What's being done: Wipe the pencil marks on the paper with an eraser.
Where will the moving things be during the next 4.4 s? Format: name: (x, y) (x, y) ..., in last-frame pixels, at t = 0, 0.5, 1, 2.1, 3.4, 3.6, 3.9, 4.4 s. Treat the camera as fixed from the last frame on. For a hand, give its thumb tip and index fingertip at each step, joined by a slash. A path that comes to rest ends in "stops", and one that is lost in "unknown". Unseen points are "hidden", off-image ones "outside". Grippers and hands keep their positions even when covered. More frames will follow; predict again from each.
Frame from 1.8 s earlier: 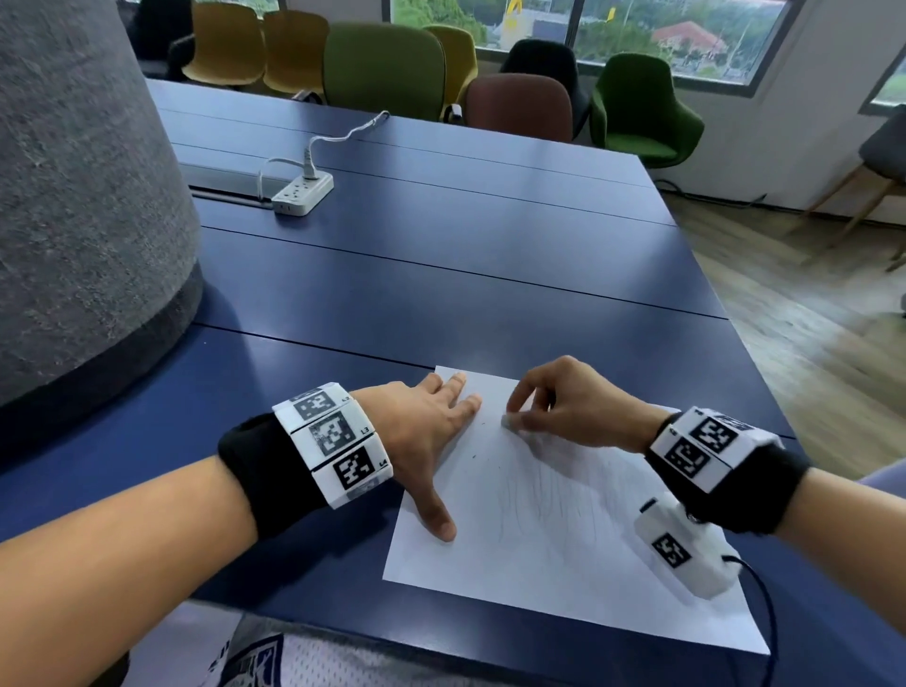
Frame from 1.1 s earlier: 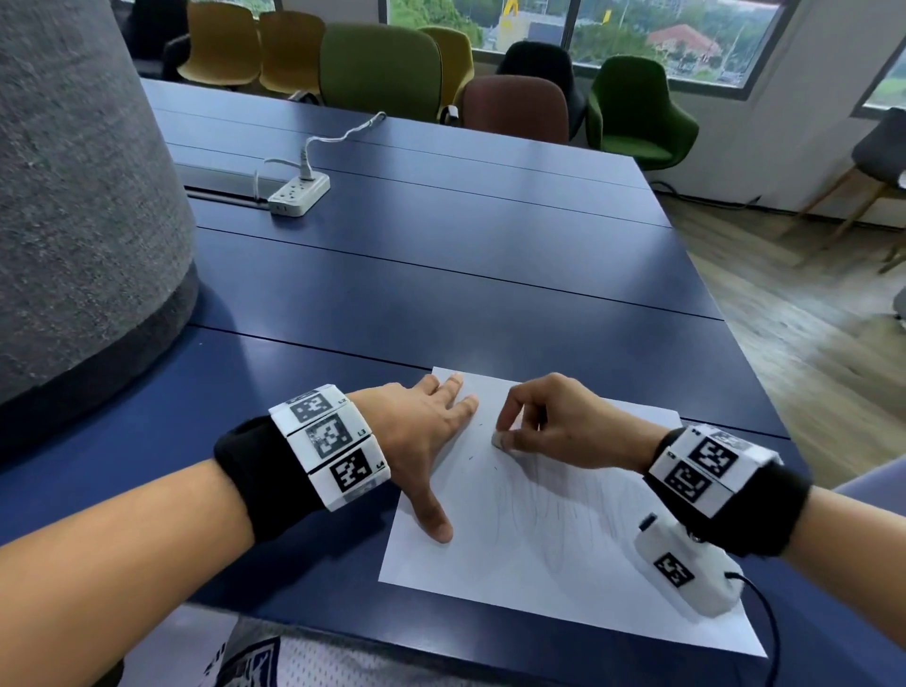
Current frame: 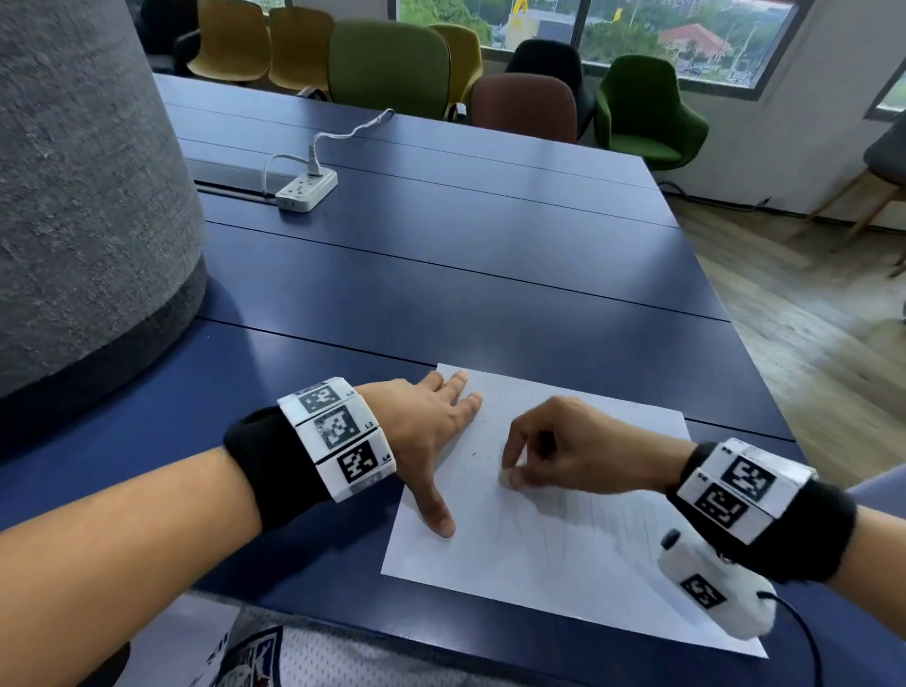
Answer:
small white eraser: (505, 477) (501, 517) (494, 523) (508, 469) (515, 478) (515, 511) stops
right hand: (504, 473)/(511, 471) (504, 513)/(506, 514) (497, 520)/(501, 519) (506, 469)/(513, 466) (512, 476)/(521, 473) (518, 509)/(520, 507) (520, 516)/(522, 516) (513, 516)/(514, 508)

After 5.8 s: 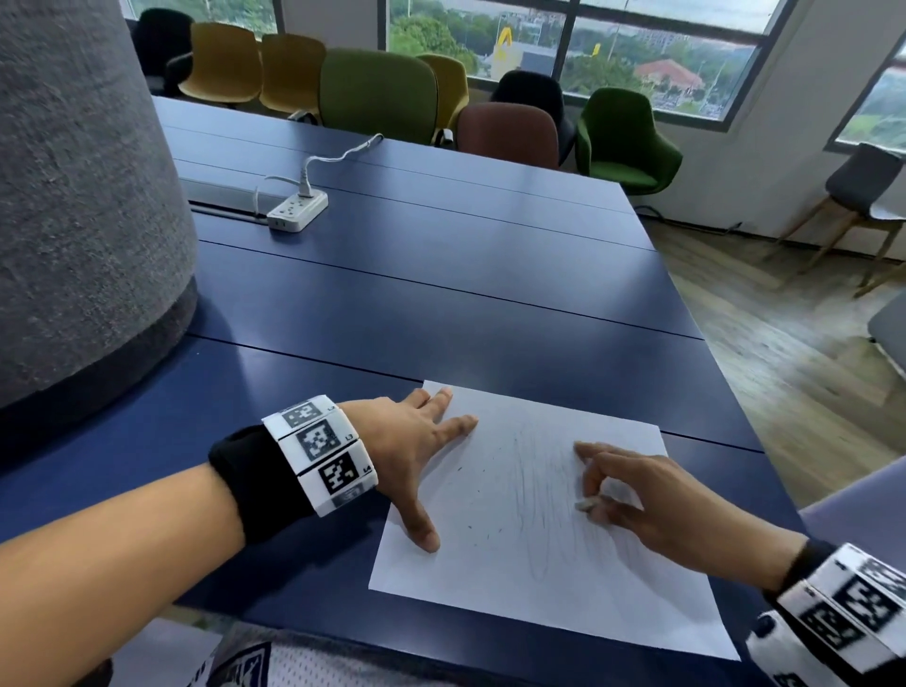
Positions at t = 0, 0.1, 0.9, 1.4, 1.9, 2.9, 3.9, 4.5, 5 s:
small white eraser: (585, 504) (587, 507) (587, 509) (588, 511) (587, 509) (586, 509) (509, 444) (514, 430) (519, 447)
left hand: (433, 548)/(478, 410) (428, 551)/(466, 410) (476, 610)/(481, 484) (477, 662)/(506, 533) (582, 538)/(573, 452) (493, 532)/(485, 443) (469, 525)/(495, 404) stops
right hand: (584, 517)/(591, 512) (584, 519)/(586, 509) (582, 522)/(577, 509) (583, 523)/(583, 513) (585, 518)/(585, 504) (585, 520)/(601, 511) (510, 445)/(511, 442) (514, 433)/(517, 430) (521, 446)/(522, 444)

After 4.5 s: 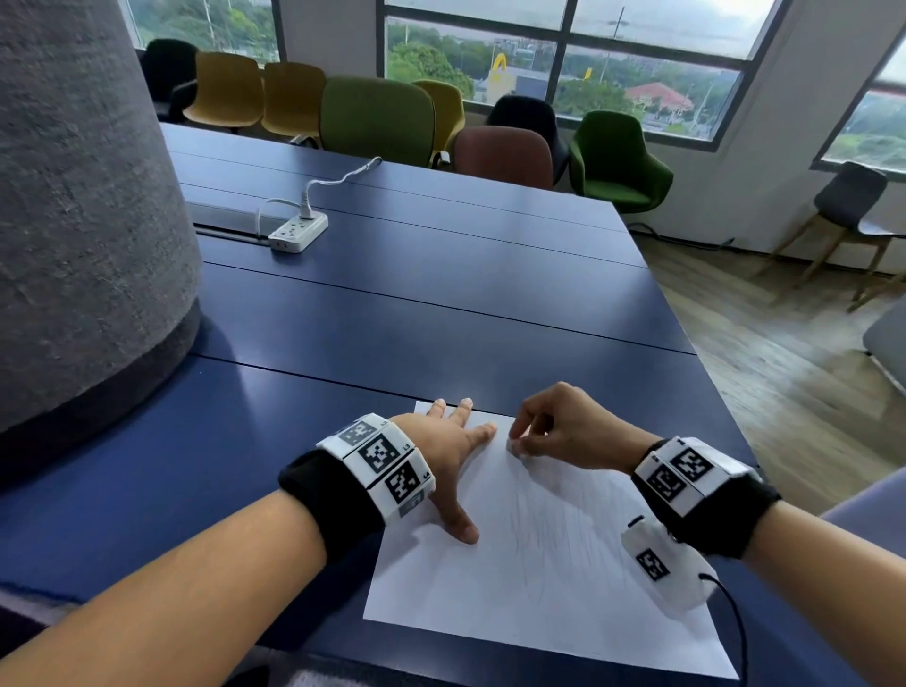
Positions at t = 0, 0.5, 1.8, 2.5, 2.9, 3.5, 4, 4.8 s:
small white eraser: (511, 446) (515, 463) (506, 481) (505, 498) (508, 530) (514, 516) (519, 539) (521, 487)
right hand: (511, 448)/(513, 446) (518, 462)/(518, 460) (510, 479)/(508, 474) (510, 500)/(509, 499) (513, 531)/(513, 531) (518, 516)/(519, 515) (521, 538)/(522, 532) (520, 487)/(525, 485)

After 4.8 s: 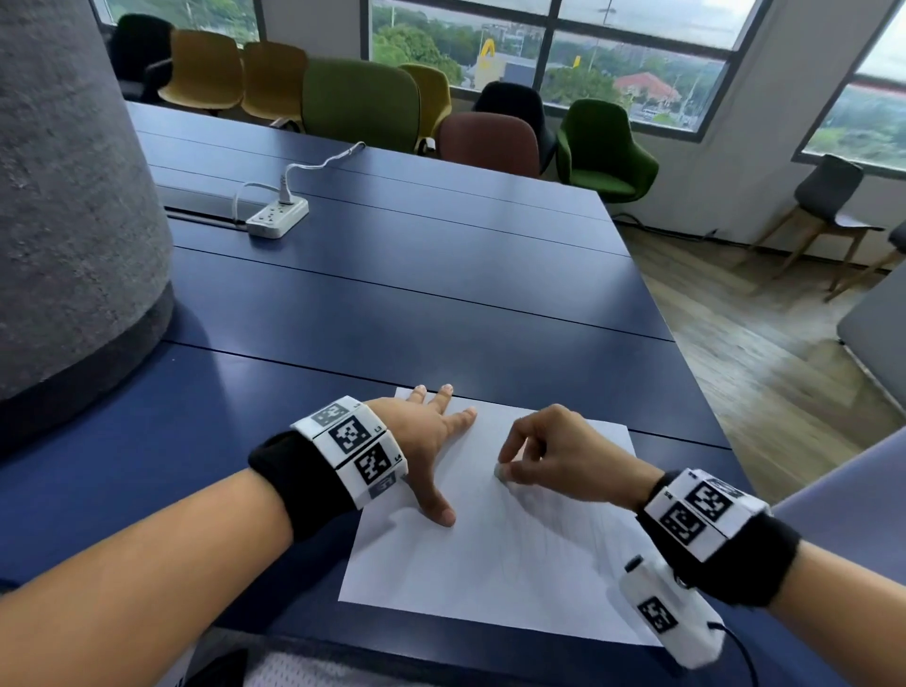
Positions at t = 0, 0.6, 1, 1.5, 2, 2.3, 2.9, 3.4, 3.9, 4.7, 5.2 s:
small white eraser: (500, 472) (504, 530) (509, 571) (502, 450) (501, 442) (500, 441) (506, 451) (513, 427) (504, 493) (504, 496) (509, 504)
right hand: (499, 471)/(504, 470) (503, 528)/(508, 526) (508, 568)/(510, 567) (501, 450)/(508, 450) (500, 442)/(508, 442) (499, 439)/(506, 438) (506, 449)/(515, 447) (510, 423)/(519, 422) (505, 491)/(514, 488) (505, 496)/(511, 496) (510, 501)/(517, 499)

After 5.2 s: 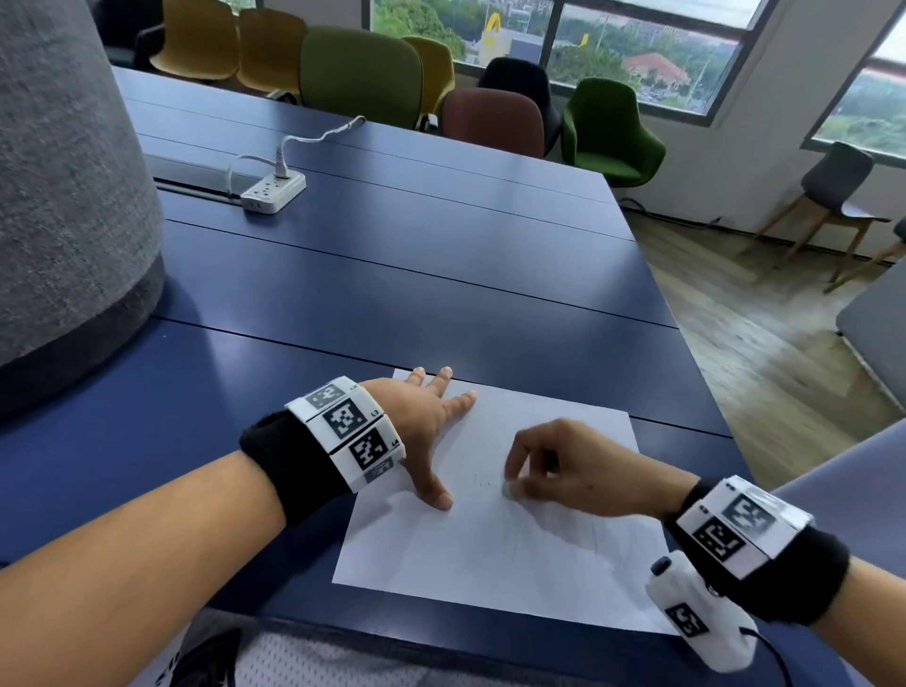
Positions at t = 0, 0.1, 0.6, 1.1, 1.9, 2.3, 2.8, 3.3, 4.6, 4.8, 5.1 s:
small white eraser: (508, 489) (511, 441) (521, 414) (515, 476) (519, 467) (511, 521) (518, 525) (511, 510) (583, 539) (591, 553) (594, 559)
left hand: (445, 507)/(472, 386) (444, 509)/(471, 387) (441, 509)/(472, 389) (440, 509)/(471, 388) (440, 510)/(473, 388) (441, 508)/(470, 388) (443, 508)/(470, 387) (441, 508)/(471, 387) (479, 533)/(510, 458) outside/(565, 580) (468, 573)/(455, 458)
right hand: (509, 486)/(516, 485) (510, 439)/(518, 438) (518, 413)/(526, 412) (514, 473)/(520, 472) (518, 465)/(527, 465) (510, 516)/(515, 514) (518, 525)/(523, 526) (512, 508)/(516, 505) (575, 544)/(584, 543) (584, 560)/(592, 556) (585, 566)/(594, 562)

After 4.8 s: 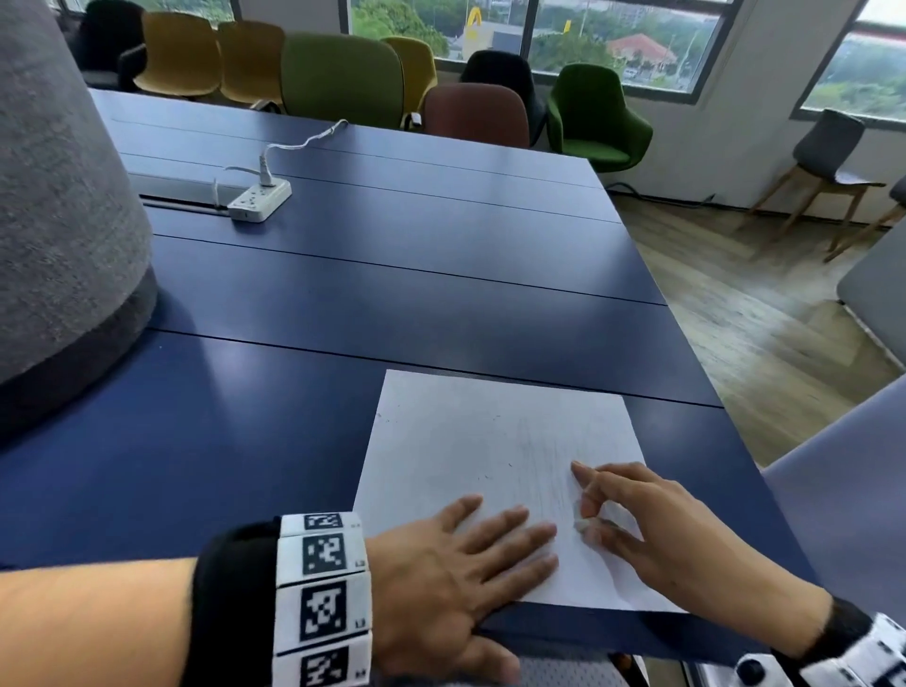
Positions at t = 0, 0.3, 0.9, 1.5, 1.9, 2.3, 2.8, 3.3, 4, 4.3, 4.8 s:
small white eraser: (583, 525) (588, 532) (596, 536) (604, 537) (607, 538) (605, 535) (603, 534) (605, 537) (602, 525) (594, 448) (546, 411)
left hand: (526, 663)/(558, 553) (461, 550)/(447, 444) (511, 588)/(502, 474) (535, 609)/(538, 493) (486, 477)/(459, 399) (508, 471)/(478, 401) (504, 467)/(464, 394) (481, 476)/(435, 401) (493, 468)/(481, 402) (495, 482)/(496, 405) (500, 496)/(494, 410)
right hand: (577, 533)/(585, 529) (579, 539)/(587, 534) (584, 540)/(592, 545) (587, 540)/(590, 542) (587, 539)/(595, 544) (584, 541)/(589, 540) (584, 541)/(592, 544) (583, 540)/(593, 540) (584, 533)/(594, 534) (607, 448)/(602, 442) (548, 412)/(552, 407)

